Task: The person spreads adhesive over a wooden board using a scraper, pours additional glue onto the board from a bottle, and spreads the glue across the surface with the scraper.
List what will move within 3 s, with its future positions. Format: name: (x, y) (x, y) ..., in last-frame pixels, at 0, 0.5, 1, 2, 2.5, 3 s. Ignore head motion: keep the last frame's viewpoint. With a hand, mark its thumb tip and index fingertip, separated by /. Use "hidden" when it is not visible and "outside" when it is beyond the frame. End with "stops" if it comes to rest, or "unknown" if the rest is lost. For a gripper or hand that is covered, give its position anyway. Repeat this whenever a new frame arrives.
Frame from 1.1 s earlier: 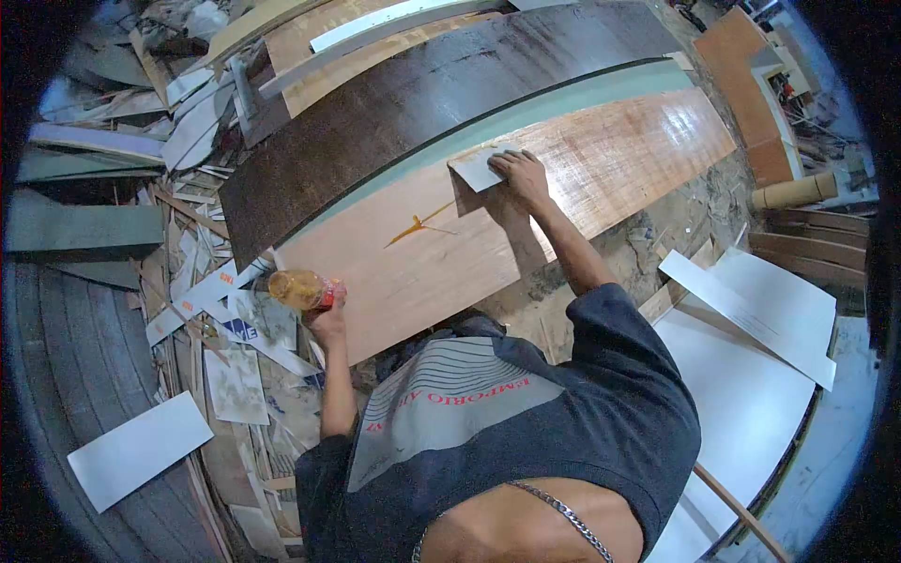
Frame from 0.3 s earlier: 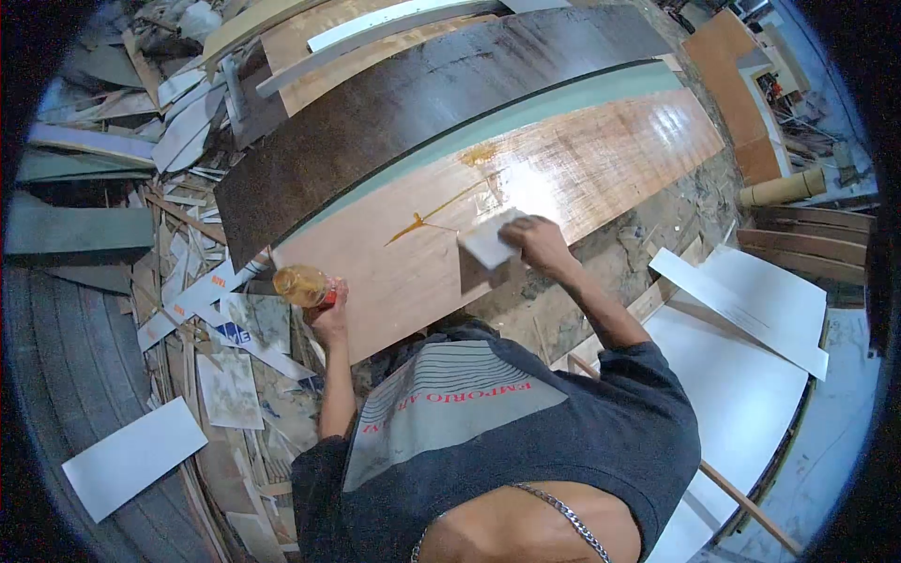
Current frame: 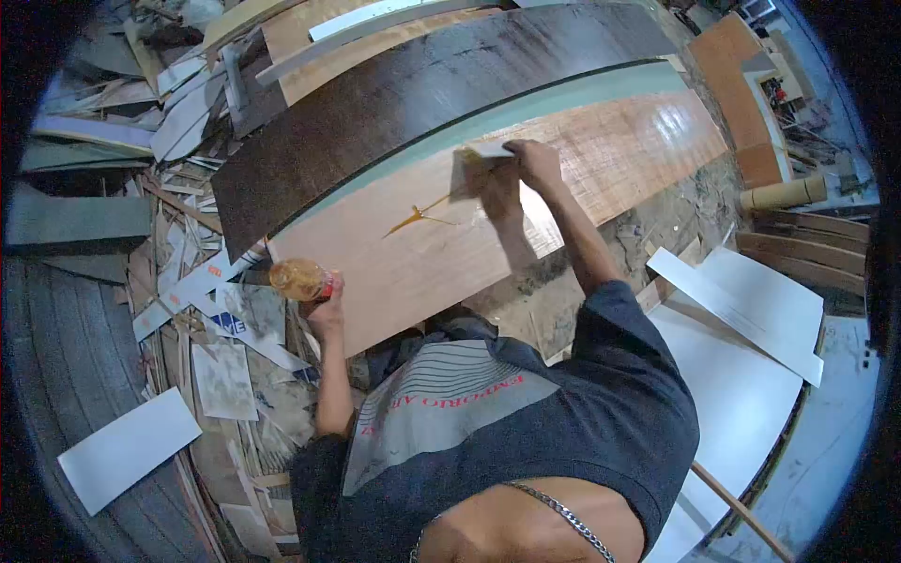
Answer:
flat white scraper: (491, 151) (486, 170) (547, 300) (457, 196) (455, 155) (492, 235)
left hand: (334, 284)/(311, 287) (339, 279)/(321, 277) (309, 279)/(314, 270) (338, 277)/(314, 272) (338, 279)/(313, 275) (341, 283)/(327, 272)
right hand: (513, 157)/(505, 146) (515, 159)/(505, 160) (578, 300)/(572, 296) (474, 205)/(466, 188) (481, 155)/(476, 151) (512, 225)/(513, 222)

